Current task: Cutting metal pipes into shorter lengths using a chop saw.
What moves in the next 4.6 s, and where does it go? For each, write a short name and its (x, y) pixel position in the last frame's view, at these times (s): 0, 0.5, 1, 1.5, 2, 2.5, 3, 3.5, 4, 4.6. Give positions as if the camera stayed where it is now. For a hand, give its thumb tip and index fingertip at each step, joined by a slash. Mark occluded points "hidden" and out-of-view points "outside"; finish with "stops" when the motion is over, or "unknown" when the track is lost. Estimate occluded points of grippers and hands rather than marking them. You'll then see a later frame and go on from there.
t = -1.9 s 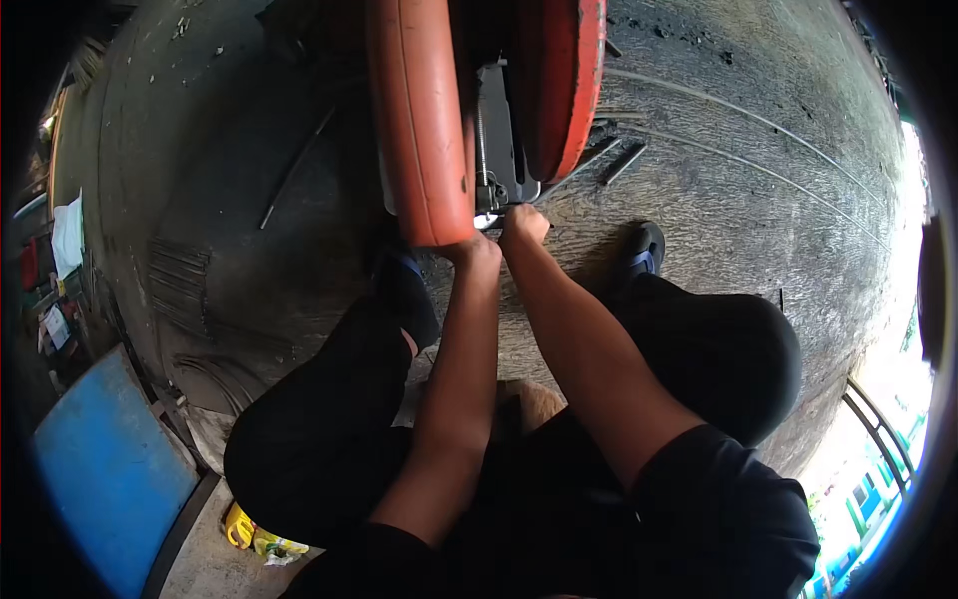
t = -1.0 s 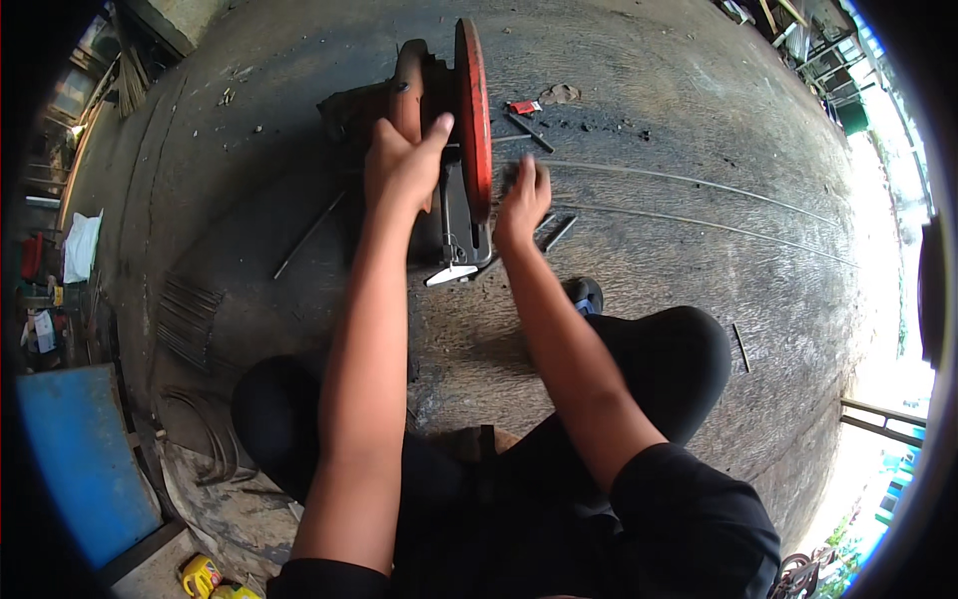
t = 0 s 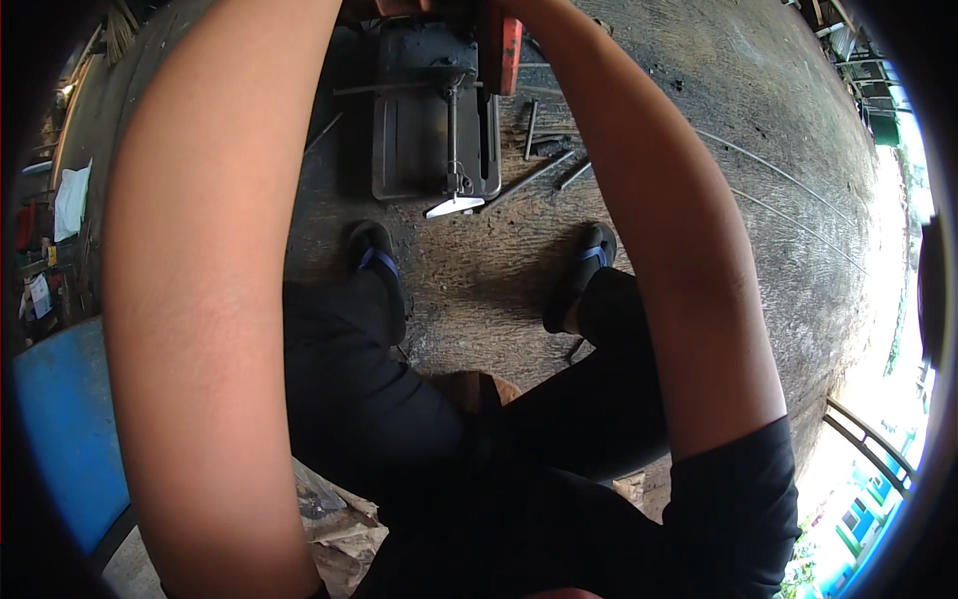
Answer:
red chop saw: (472, 22) (488, 34) (480, 30) (484, 26) (484, 34) (482, 38) stops
left hand: outside outside outside outside (442, 25)/(428, 26) (451, 40)/(422, 41) (451, 52)/(423, 49) unknown
right hand: outside outside outside outside (492, 20)/outside (490, 39)/outside (491, 50)/(516, 6) stops

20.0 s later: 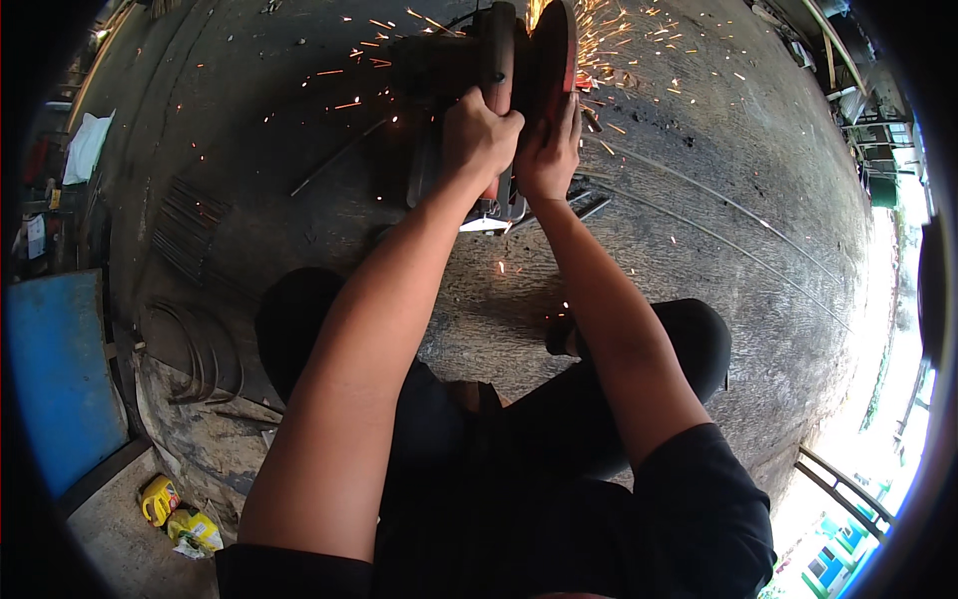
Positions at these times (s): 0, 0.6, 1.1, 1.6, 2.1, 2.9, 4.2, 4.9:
red chop saw: (524, 97) (522, 104) (531, 75) (538, 37) (527, 40) (546, 70) (534, 75) (543, 78)
left hand: (514, 114)/(490, 109) (512, 131)/(489, 119) (525, 76)/(493, 54) outside outside outside outside outside
right hand: (544, 121)/(574, 91) (537, 139)/(568, 110) (556, 79)/(587, 44) (630, 121)/(627, 118) (468, 227)/(469, 227) (487, 225)/(487, 222) (495, 226)/(492, 224) (440, 266)/(454, 253)

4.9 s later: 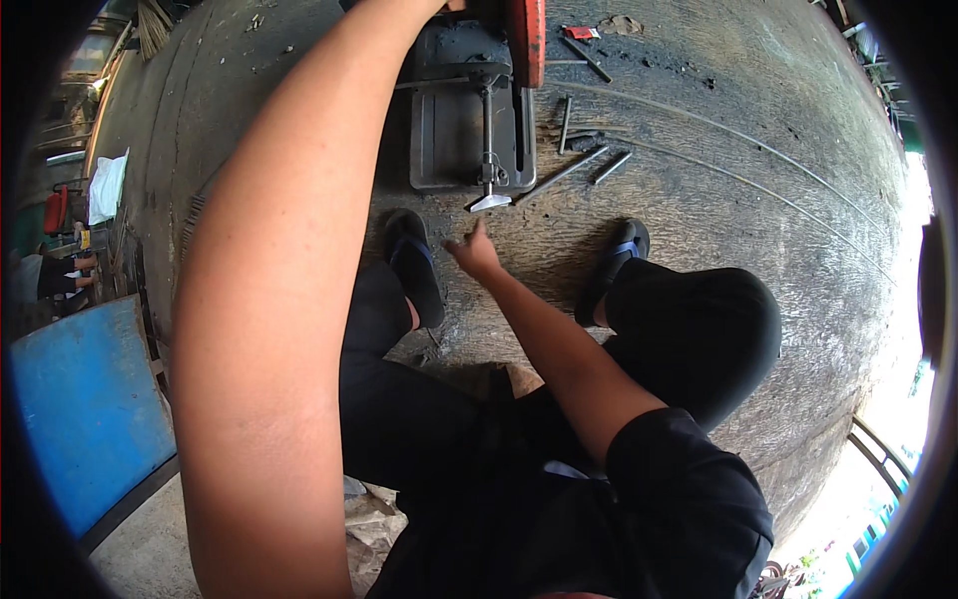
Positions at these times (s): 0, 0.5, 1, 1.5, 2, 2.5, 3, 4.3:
red chop saw: (486, 24) (491, 17) (472, 12) outside stops
thin gray metal pipe: (445, 81) (445, 81) (445, 81) (445, 81) (420, 79) (429, 68) (262, 106) outside
left hand: outside outside outside (388, 118)/(387, 124) (424, 94)/(421, 117) (398, 86)/(392, 89) (253, 112)/(255, 114) outside
right hand: (453, 245)/(467, 230) (512, 195)/(503, 192) (398, 285)/(402, 278) (432, 167)/(431, 160) (436, 186)/(434, 179) (429, 177)/(426, 170) (390, 168)/(383, 161) (707, 27)/(676, 12)

